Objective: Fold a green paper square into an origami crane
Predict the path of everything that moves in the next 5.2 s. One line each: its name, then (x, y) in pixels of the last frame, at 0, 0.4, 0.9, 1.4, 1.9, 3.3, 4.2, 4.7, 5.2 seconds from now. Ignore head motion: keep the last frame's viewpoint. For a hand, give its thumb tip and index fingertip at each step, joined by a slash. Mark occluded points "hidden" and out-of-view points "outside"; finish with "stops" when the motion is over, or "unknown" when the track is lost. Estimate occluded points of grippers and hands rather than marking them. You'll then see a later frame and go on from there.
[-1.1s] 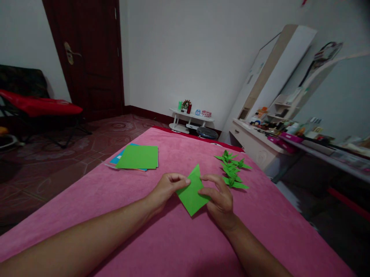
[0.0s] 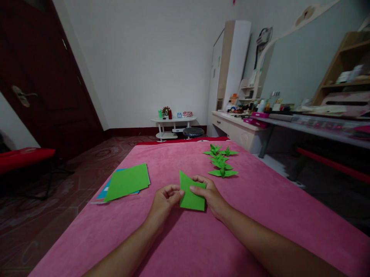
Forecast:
partly folded green origami paper: (191, 193) (191, 193) (188, 185) (191, 200) (190, 198) (188, 198) (187, 199) (191, 198) (192, 199)
left hand: (186, 191)/(185, 191) (186, 191)/(184, 191) (179, 189)/(177, 183) (179, 194)/(180, 200) (181, 204)/(182, 203) (181, 200)/(180, 203) (177, 198)/(178, 200) (185, 202)/(180, 196) (186, 203)/(189, 195)
right hand: (191, 187)/(190, 182) (192, 187)/(191, 177) (192, 186)/(190, 186) (204, 204)/(188, 199) (190, 207)/(188, 201) (189, 199)/(192, 202) (189, 200)/(192, 201) (190, 197)/(195, 200) (192, 199)/(197, 201)

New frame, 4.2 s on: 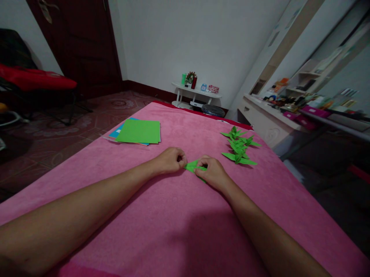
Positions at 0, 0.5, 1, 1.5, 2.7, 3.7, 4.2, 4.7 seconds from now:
partly folded green origami paper: (195, 168) (200, 169) stops
left hand: (185, 164)/(185, 166) (192, 170)/(187, 163) (193, 171)/(199, 165) (192, 170)/(194, 166) (199, 167)/(189, 168) (199, 168)/(192, 169) (197, 169)/(191, 167) (197, 169)/(191, 166)
right hand: (197, 169)/(199, 172) (200, 167)/(204, 172) (201, 170)/(205, 173) (201, 170)/(204, 173) (202, 169)/(205, 173) (202, 169)/(204, 173) (207, 168)/(213, 175) (208, 173)/(210, 174)

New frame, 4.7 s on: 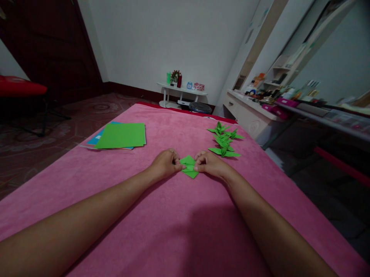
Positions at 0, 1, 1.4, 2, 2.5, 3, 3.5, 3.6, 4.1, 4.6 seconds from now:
partly folded green origami paper: (190, 166) (189, 166) (188, 165) (188, 166) (189, 167) (186, 154) (184, 157) stops
left hand: (184, 167)/(178, 165) (178, 167)/(177, 162) (166, 166)/(174, 162) (172, 177)/(182, 158) (177, 166)/(182, 161) (178, 155)/(178, 154) (180, 152)/(177, 149) (179, 151)/(177, 147) (184, 155)/(180, 147) (181, 152)/(179, 156)
right hand: (195, 170)/(196, 171) (199, 170)/(199, 163) (203, 170)/(201, 164) (195, 158)/(195, 154) (203, 172)/(186, 156) (193, 152)/(188, 154) (186, 155)/(185, 152) (185, 156)/(185, 154) (187, 155)/(188, 155) (187, 155)/(187, 152)

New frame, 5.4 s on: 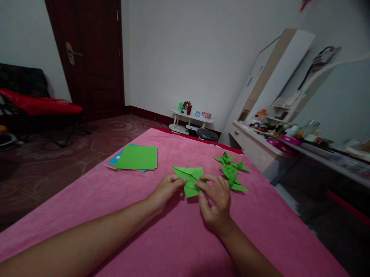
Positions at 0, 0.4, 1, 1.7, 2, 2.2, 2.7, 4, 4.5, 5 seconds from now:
partly folded green origami paper: (191, 180) (190, 191) (191, 189) (200, 187) (208, 186) (213, 187) (213, 187) (196, 207) stops
left hand: (190, 180)/(188, 187) (190, 184)/(190, 188) (189, 183)/(188, 192) (195, 189)/(197, 186) (200, 195)/(206, 188) (206, 204)/(214, 201) (204, 203)/(212, 202) (190, 205)/(192, 202) (192, 201)/(185, 206) (193, 199)/(187, 203)
right hand: (202, 190)/(196, 182) (195, 186)/(196, 190) (198, 186)/(201, 191) (202, 183)/(201, 179) (200, 186)/(199, 187) (203, 186)/(198, 183) (204, 184)/(199, 181) (201, 209)/(197, 207) (197, 205)/(200, 208) (198, 204)/(196, 207)

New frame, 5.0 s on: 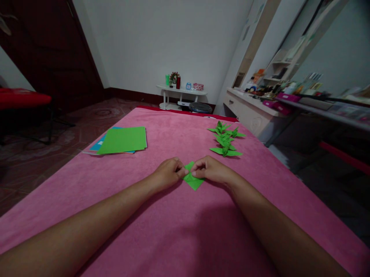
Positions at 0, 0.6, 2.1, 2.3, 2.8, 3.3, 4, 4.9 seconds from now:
partly folded green origami paper: (192, 177) (192, 177) (191, 176) (191, 176) (190, 176) (190, 175) (189, 176) (193, 166)
left hand: (188, 171)/(182, 175) (187, 172)/(183, 174) (185, 175)/(182, 177) (185, 175)/(181, 177) (186, 178)/(184, 179) (185, 178)/(185, 180) (180, 175)/(180, 175) (171, 147)/(171, 145)
right hand: (193, 175)/(192, 177) (194, 175)/(198, 177) (193, 179)/(196, 178) (193, 179)/(197, 179) (194, 182)/(195, 178) (194, 179)/(196, 179) (193, 179)/(195, 175) (196, 173)/(198, 169)

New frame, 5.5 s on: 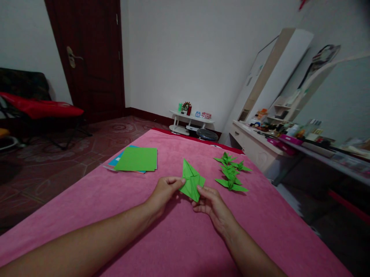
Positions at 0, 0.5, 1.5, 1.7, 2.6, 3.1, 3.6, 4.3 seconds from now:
partly folded green origami paper: (191, 182) (191, 183) (190, 207) stops
left hand: (188, 180)/(188, 188) (190, 183)/(190, 195) (182, 201)/(186, 196) (181, 200)/(183, 197) (176, 199)/(181, 199) (177, 198)/(180, 201) (179, 199)/(179, 202) (175, 199)/(180, 201)
right hand: (197, 187)/(193, 192) (195, 188)/(190, 194) (188, 201)/(186, 196) (188, 199)/(185, 197) (185, 198)/(181, 198) (186, 199)/(182, 202) (186, 199)/(182, 200) (190, 200)/(187, 200)

